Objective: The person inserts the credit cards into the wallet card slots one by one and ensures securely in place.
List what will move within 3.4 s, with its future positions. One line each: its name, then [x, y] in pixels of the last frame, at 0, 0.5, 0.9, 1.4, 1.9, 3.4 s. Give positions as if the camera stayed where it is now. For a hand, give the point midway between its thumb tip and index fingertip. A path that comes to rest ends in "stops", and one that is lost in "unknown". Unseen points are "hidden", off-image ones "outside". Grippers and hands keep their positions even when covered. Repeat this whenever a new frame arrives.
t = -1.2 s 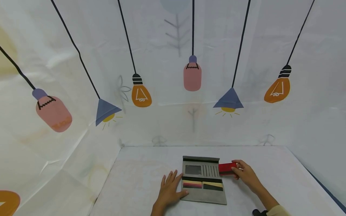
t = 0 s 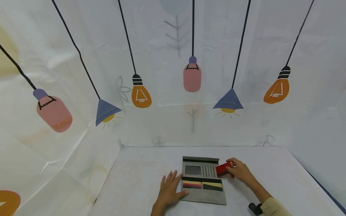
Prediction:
right hand: [229, 167] [230, 170] [231, 170] [232, 173] [233, 175] [223, 176]

